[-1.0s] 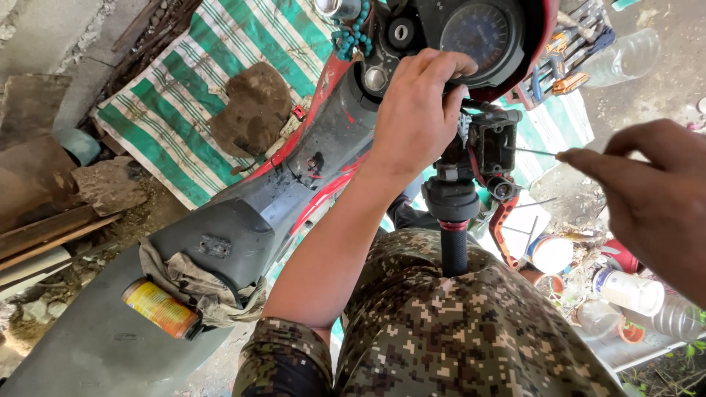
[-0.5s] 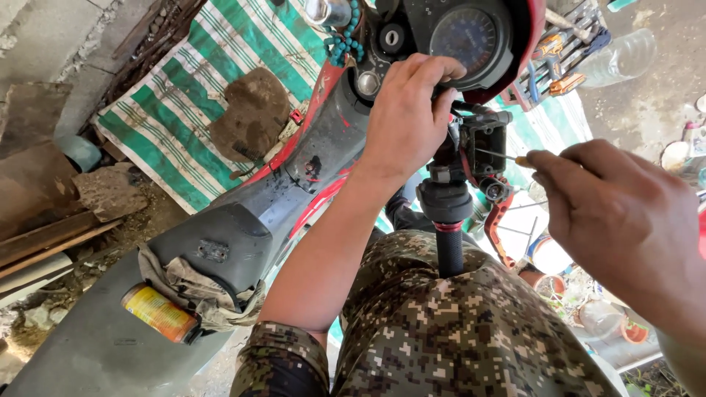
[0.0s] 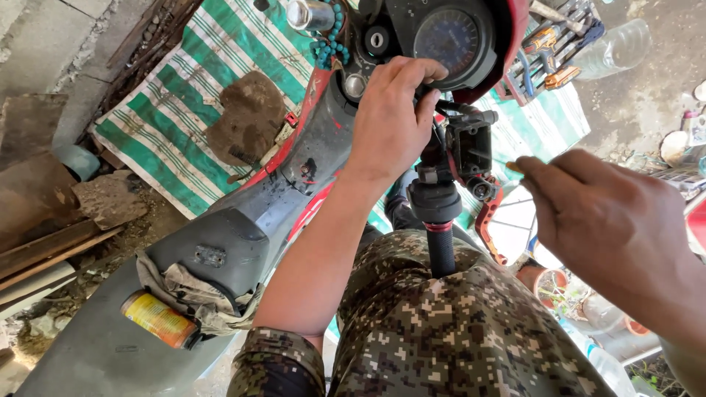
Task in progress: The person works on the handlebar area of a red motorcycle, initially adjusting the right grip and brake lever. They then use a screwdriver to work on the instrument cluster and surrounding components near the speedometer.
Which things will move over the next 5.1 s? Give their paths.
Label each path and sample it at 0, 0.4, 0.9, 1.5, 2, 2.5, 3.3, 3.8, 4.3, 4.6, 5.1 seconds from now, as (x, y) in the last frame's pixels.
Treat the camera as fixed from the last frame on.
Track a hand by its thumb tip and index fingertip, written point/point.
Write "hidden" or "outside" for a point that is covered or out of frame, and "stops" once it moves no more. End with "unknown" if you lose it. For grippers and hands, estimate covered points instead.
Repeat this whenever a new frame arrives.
small yellow-handled screwdriver: (511, 165) (514, 173) (513, 176) (526, 188) (532, 195) (532, 203) (522, 204) (513, 205) (513, 192) stops
right hand: (527, 174)/(522, 166) (527, 190)/(520, 176) (528, 213)/(523, 172) (538, 218)/(532, 180) (542, 210)/(537, 183) (542, 226)/(544, 194) (533, 223)/(529, 192) (528, 239)/(522, 196) (527, 221)/(523, 194) (529, 225)/(522, 189) (534, 218)/(527, 180)

